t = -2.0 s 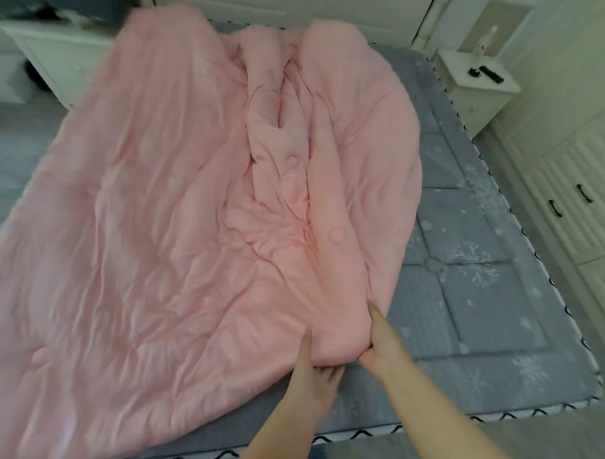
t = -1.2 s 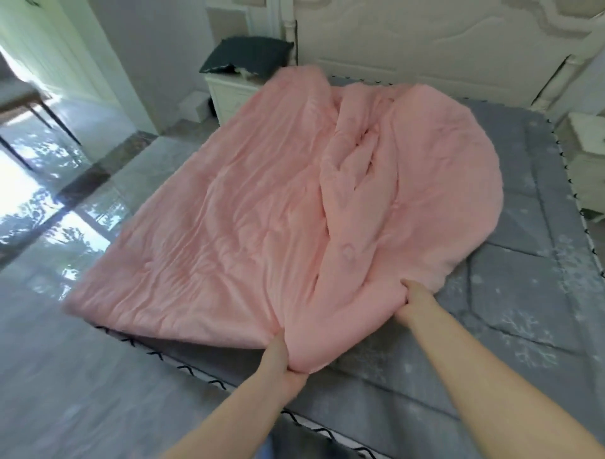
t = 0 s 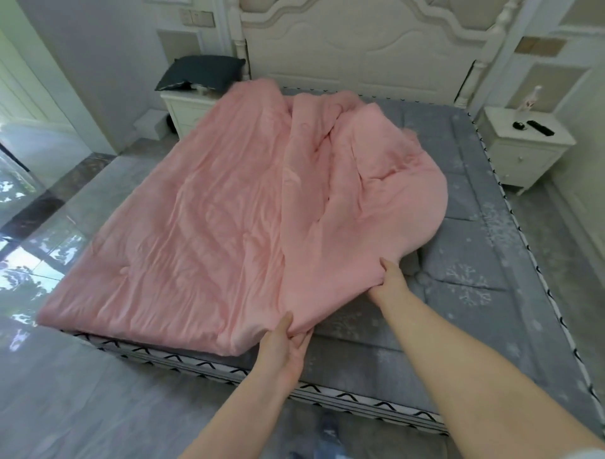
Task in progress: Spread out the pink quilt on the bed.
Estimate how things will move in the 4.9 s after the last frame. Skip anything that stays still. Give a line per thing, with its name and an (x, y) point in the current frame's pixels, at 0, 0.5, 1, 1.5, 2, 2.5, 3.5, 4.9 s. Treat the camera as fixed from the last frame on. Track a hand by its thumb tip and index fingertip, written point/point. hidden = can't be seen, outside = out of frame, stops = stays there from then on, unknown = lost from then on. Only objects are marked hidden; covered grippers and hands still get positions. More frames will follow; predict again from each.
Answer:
pink quilt: (269, 203) (277, 220) (287, 221) (313, 207) (334, 210) (339, 215) (354, 223) (376, 239)
left hand: (296, 317)/(292, 311) (356, 317)/(369, 324) (372, 305)/(368, 299) (376, 298)/(371, 294) (460, 289)/(452, 293) (501, 281)/(503, 278) (537, 301)/(533, 305) (547, 339)/(537, 337)
right hand: (373, 258)/(367, 257) (407, 305)/(411, 297) (400, 295)/(393, 293) (456, 268)/(447, 261) (507, 265)/(499, 255) (515, 276)/(503, 275) (554, 310)/(570, 299) outside/(601, 316)

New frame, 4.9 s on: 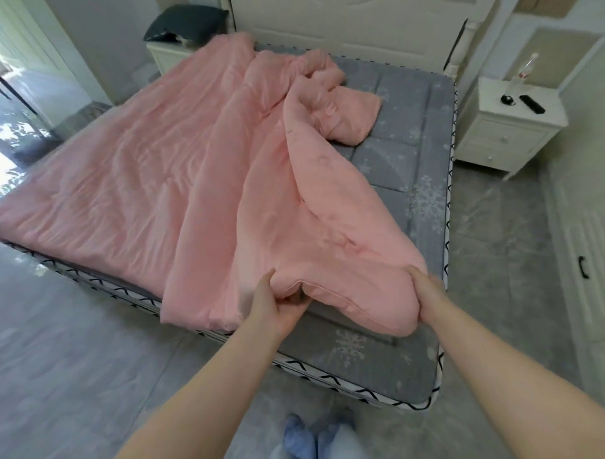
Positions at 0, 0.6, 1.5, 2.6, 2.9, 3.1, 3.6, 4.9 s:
pink quilt: (227, 180) (281, 204) (340, 210) (454, 223) (496, 247) (507, 257) (199, 189) (199, 189)
left hand: (284, 266)/(294, 269) (383, 311)/(384, 322) (425, 348)/(415, 361) (550, 409)/(529, 400) (562, 439)/(535, 426) outside (447, 429)/(424, 422) (574, 190)/(563, 188)
right hand: (399, 268)/(403, 270) (439, 293)/(448, 296) (464, 321)/(459, 313) (576, 361)/(563, 353) (555, 385)/(536, 385) (534, 403)/(498, 390) (461, 394)/(446, 377) (583, 191)/(574, 186)

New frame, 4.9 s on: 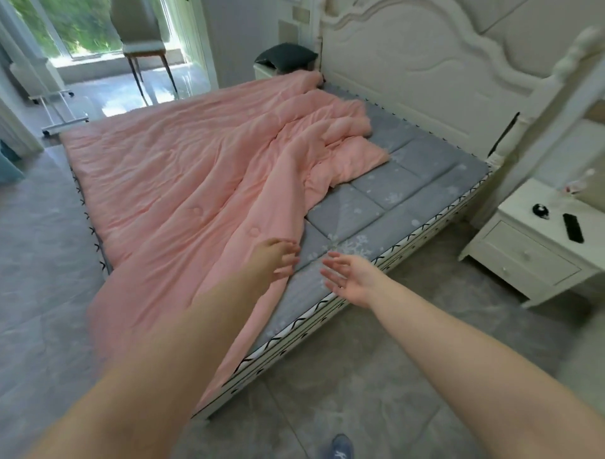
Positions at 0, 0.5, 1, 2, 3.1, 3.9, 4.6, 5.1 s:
pink quilt: (213, 180) (213, 180) (213, 180) (213, 180) (213, 180) (213, 180) (322, 143) (330, 117)
left hand: (292, 248)/(296, 245) (387, 209)/(392, 207) (376, 178)/(378, 178) (432, 142)/(434, 142) (425, 123)/(427, 125) (398, 178)/(385, 173) (388, 164)/(381, 176) (406, 154)/(405, 162)
right hand: (332, 265)/(326, 256) (416, 232)/(412, 218) (413, 170)/(410, 165) (470, 138)/(468, 131) (462, 119)/(458, 116) (392, 155)/(392, 157) (388, 166)/(392, 172) (424, 148)/(421, 155)

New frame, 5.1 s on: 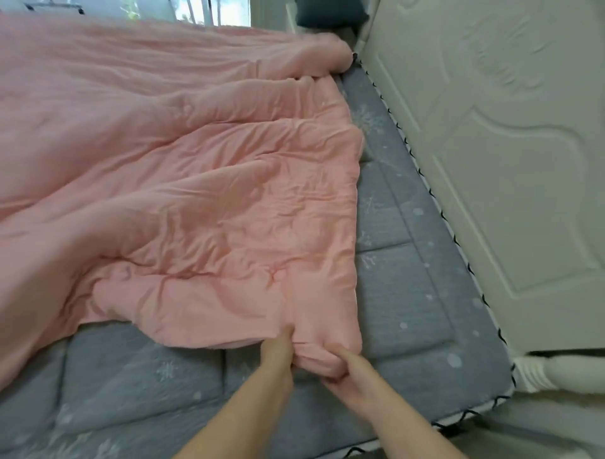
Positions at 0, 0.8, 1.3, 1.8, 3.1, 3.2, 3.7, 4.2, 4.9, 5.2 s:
pink quilt: (161, 170) (137, 174) (249, 236) (291, 273) (382, 311) (392, 309) (155, 199) stops
left hand: (294, 325)/(293, 334) (283, 330)/(287, 344) (401, 369)/(381, 384) (501, 446)/(481, 446) (583, 406)/(568, 407) outside/(568, 379) (579, 403)/(584, 403) (546, 369)/(544, 367) (348, 458)/(350, 437) outside
right hand: (319, 353)/(323, 346) (366, 300)/(364, 297) (583, 352)/(556, 330) outside outside/(577, 450) outside outside/(603, 394) (586, 393)/(561, 369) (424, 388)/(395, 370) outside

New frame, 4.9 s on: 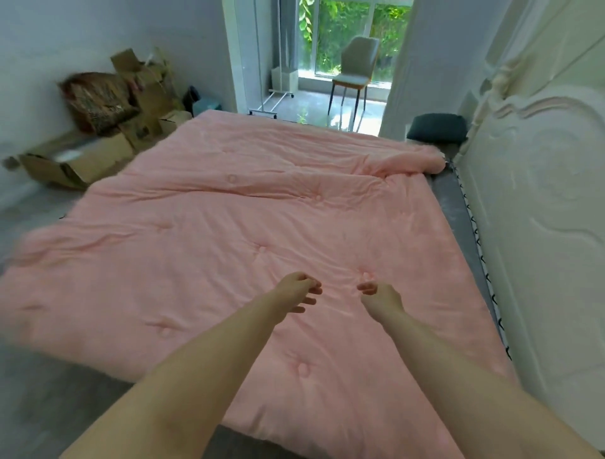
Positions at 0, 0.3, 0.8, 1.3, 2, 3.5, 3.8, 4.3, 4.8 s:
left hand: (315, 282)/(320, 286) (241, 283)/(249, 286) (158, 298)/(168, 298) (69, 313)/(81, 313) outside outside outside outside outside
right hand: (367, 298)/(357, 289) (286, 295)/(277, 286) (228, 290)/(222, 284) (145, 295)/(139, 289) (9, 285)/(11, 280) outside outside outside/(8, 225) outside

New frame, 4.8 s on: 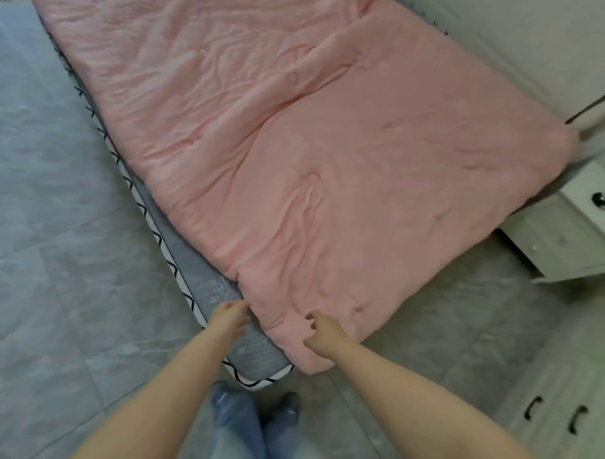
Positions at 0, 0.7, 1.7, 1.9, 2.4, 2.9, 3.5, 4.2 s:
pink quilt: (326, 123) (306, 189) (292, 190) (282, 193) (322, 122) stops
left hand: (251, 302)/(247, 305) (254, 263)/(250, 267) (193, 232)/(185, 224) (181, 215)/(177, 207) (223, 284)/(209, 272) (216, 289)/(222, 281) outside outside
right hand: (308, 342)/(311, 318) (297, 345)/(309, 326) (246, 356)/(254, 347) (237, 348)/(241, 353) (228, 351)/(226, 344) (280, 314)/(272, 306) (86, 269)/(99, 261) (84, 198)/(106, 185)

